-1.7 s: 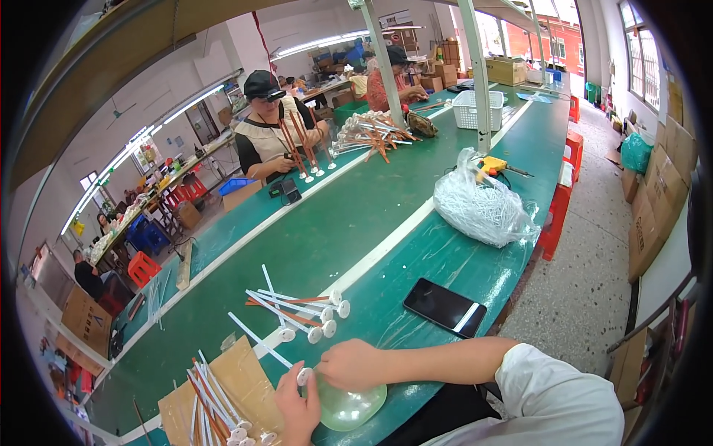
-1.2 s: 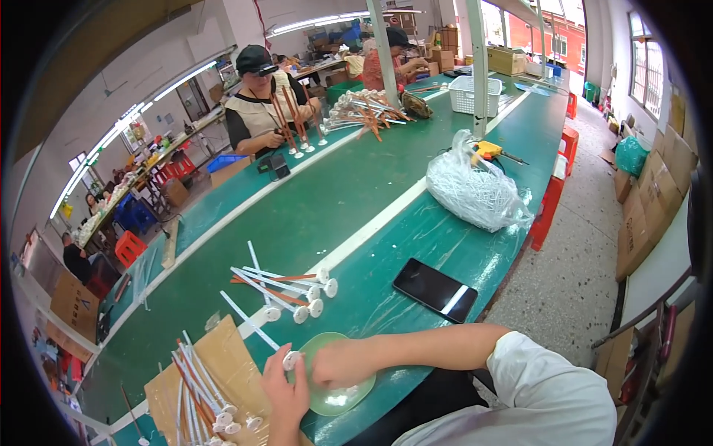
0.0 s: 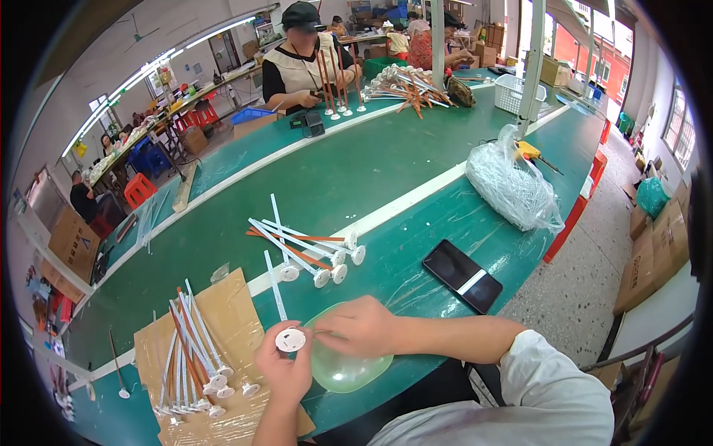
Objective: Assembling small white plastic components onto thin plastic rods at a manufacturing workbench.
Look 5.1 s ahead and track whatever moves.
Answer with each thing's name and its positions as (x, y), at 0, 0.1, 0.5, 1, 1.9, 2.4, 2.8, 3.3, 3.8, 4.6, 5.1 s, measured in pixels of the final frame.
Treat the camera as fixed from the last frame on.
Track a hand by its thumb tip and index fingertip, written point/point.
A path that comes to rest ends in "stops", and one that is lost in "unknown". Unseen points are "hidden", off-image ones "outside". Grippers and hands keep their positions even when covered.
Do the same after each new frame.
white and orange LED rod with round white base: (278, 301) (279, 301) (285, 297) (260, 296) (248, 300) (245, 297) (251, 296) (247, 300) (250, 314) (266, 318) (271, 307)
left hand: (309, 334)/(295, 324) (309, 333)/(295, 324) (308, 334)/(297, 324) (309, 338)/(293, 326) (307, 336)/(285, 321) (305, 336)/(282, 321) (306, 338)/(284, 321) (305, 337)/(282, 312) (307, 339)/(289, 307) (308, 344)/(295, 318) (315, 341)/(304, 315)

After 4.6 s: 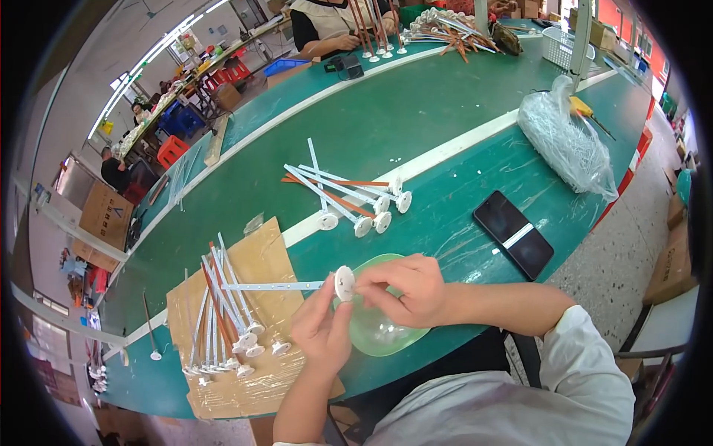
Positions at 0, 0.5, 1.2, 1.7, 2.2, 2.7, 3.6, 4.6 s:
white and orange LED rod with round white base: (290, 287) (300, 269) (261, 258) (260, 272) (260, 284) stops
white and orange LED rod with round white base: (326, 200) (326, 200) (326, 200) (327, 196) (321, 207) (282, 244) (291, 256) (292, 261)
left hand: (344, 302)/(331, 274) (353, 299)/(342, 271) (312, 281)/(305, 271) (312, 283)/(292, 291) (315, 283)/(287, 275) (358, 303)/(352, 268) (350, 282)/(344, 268) (354, 290)/(343, 274)
right hand: (363, 291)/(361, 286) (358, 293)/(352, 290) (386, 216)/(382, 209) (370, 232)/(365, 220) (358, 285)/(356, 273) (360, 304)/(353, 295) (386, 327)/(382, 317) (369, 297)/(357, 290)

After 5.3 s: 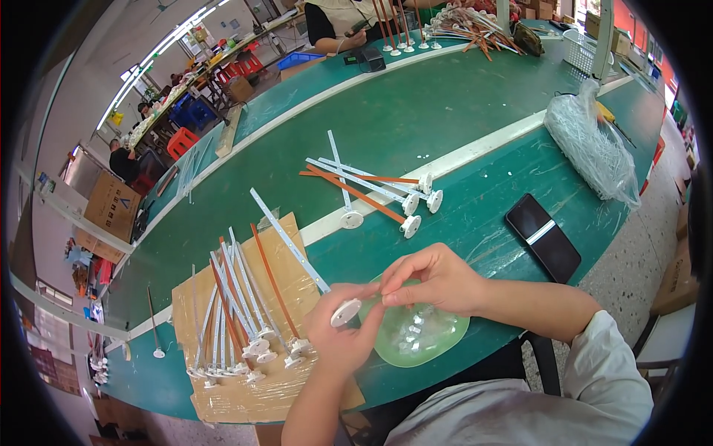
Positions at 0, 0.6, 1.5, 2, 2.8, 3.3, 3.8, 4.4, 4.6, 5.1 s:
white and orange LED rod with round white base: (301, 258) (308, 259) (316, 273) (304, 286) (314, 279) (296, 261) (271, 276) hidden hidden hidden
white and orange LED rod with round white base: (363, 197) (363, 197) (363, 197) (363, 197) (363, 197) (363, 197) (353, 197) (395, 186) (371, 215) (319, 260)
left hand: (381, 301)/(359, 287) (374, 299)/(359, 283) (353, 309)/(344, 249) (377, 308)/(361, 257) (370, 315)/(365, 258) (326, 281)/(319, 250) (325, 289)/(313, 292) (329, 285)/(305, 262) (367, 299)/(342, 256) (378, 316)/(358, 268)
right hand: (386, 299)/(382, 294) (391, 296)/(383, 289) (389, 300)/(387, 294) (391, 303)/(385, 297) (386, 305)/(383, 299) (396, 264)/(389, 256) (403, 238)/(393, 230) (389, 254)/(400, 243) (380, 288)/(392, 276) (381, 322)/(375, 311)

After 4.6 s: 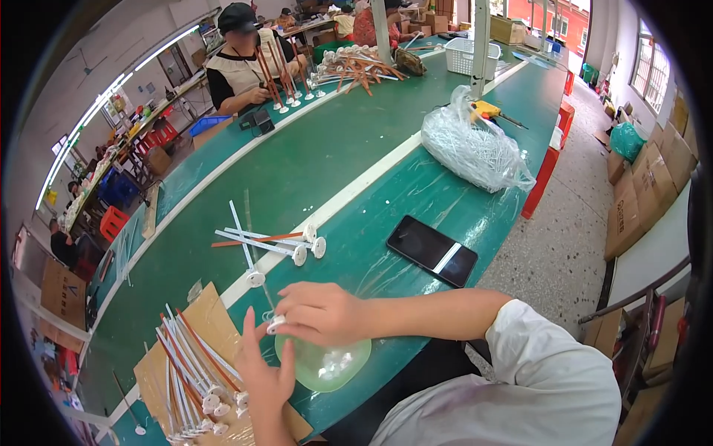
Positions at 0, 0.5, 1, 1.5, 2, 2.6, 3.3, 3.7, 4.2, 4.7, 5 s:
white and orange LED rod with round white base: (261, 273) (231, 317) (226, 313) (231, 315) (215, 320) (231, 318) (234, 322) (240, 315) stops
left hand: (282, 342)/(250, 311) (296, 354)/(262, 318) (293, 349)/(277, 319) (287, 345)/(277, 323) (264, 335)/(257, 326) (282, 338)/(275, 329) (280, 342)/(269, 332) (284, 345)/(262, 333) (284, 343)/(264, 331) (292, 346)/(272, 332) (293, 345)/(276, 333)
right hand: (282, 330)/(287, 319) (291, 358)/(279, 350) (295, 352)/(287, 345) (291, 349)/(286, 343) (310, 359)/(297, 348) (324, 370)/(316, 371) (293, 346)/(293, 335) (292, 346)/(289, 334) (297, 345)/(293, 339) (298, 348)/(299, 338) (301, 349)/(311, 341)

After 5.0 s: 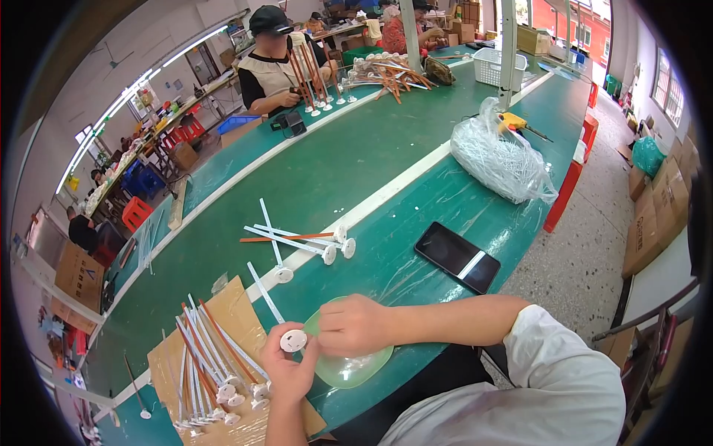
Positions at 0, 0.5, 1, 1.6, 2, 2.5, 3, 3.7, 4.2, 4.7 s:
white and orange LED rod with round white base: (272, 306) (268, 308) (263, 313) (263, 313) (254, 312) (253, 313) (247, 316) (248, 316) (262, 323) (249, 343)
left hand: (316, 341)/(301, 327) (312, 337)/(300, 327) (304, 334)/(289, 326) (306, 336)/(290, 330) (308, 342)/(295, 339) (306, 341)/(290, 338) (302, 344)/(284, 340) (301, 344)/(283, 340) (304, 351)/(281, 312) (306, 346)/(286, 313)
right hand: (325, 345)/(335, 337) (321, 343)/(333, 334) (318, 338)/(320, 334) (320, 337)/(322, 332) (325, 338)/(319, 333) (326, 336)/(319, 332) (316, 342)/(312, 337) (315, 345)/(312, 341) (319, 328)/(317, 324) (321, 335)/(319, 331)

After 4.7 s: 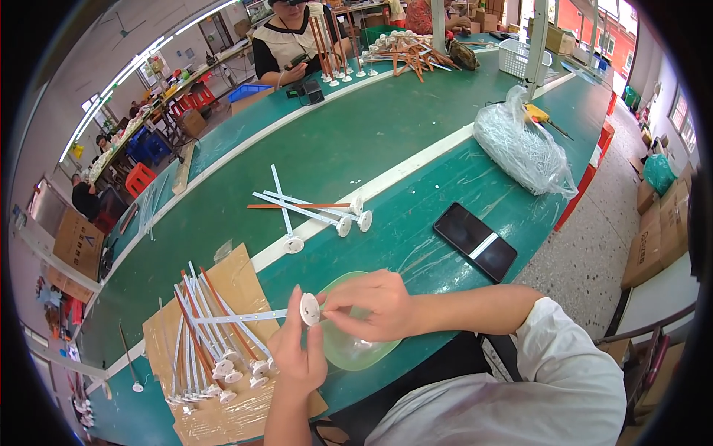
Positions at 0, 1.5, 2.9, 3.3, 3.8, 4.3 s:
white and orange LED rod with round white base: (254, 317) (272, 290) (255, 266) (280, 288) (273, 292) (254, 275)
left hand: (315, 322)/(297, 285) (318, 319)/(304, 286) (326, 311)/(323, 280) (328, 315)/(310, 283) (326, 317)/(309, 287) (308, 308)/(291, 288)
right hand: (333, 312)/(332, 307) (336, 310)/(336, 308) (337, 300)/(333, 297) (337, 307)/(334, 302) (339, 308)/(333, 307) (339, 295)/(332, 293)

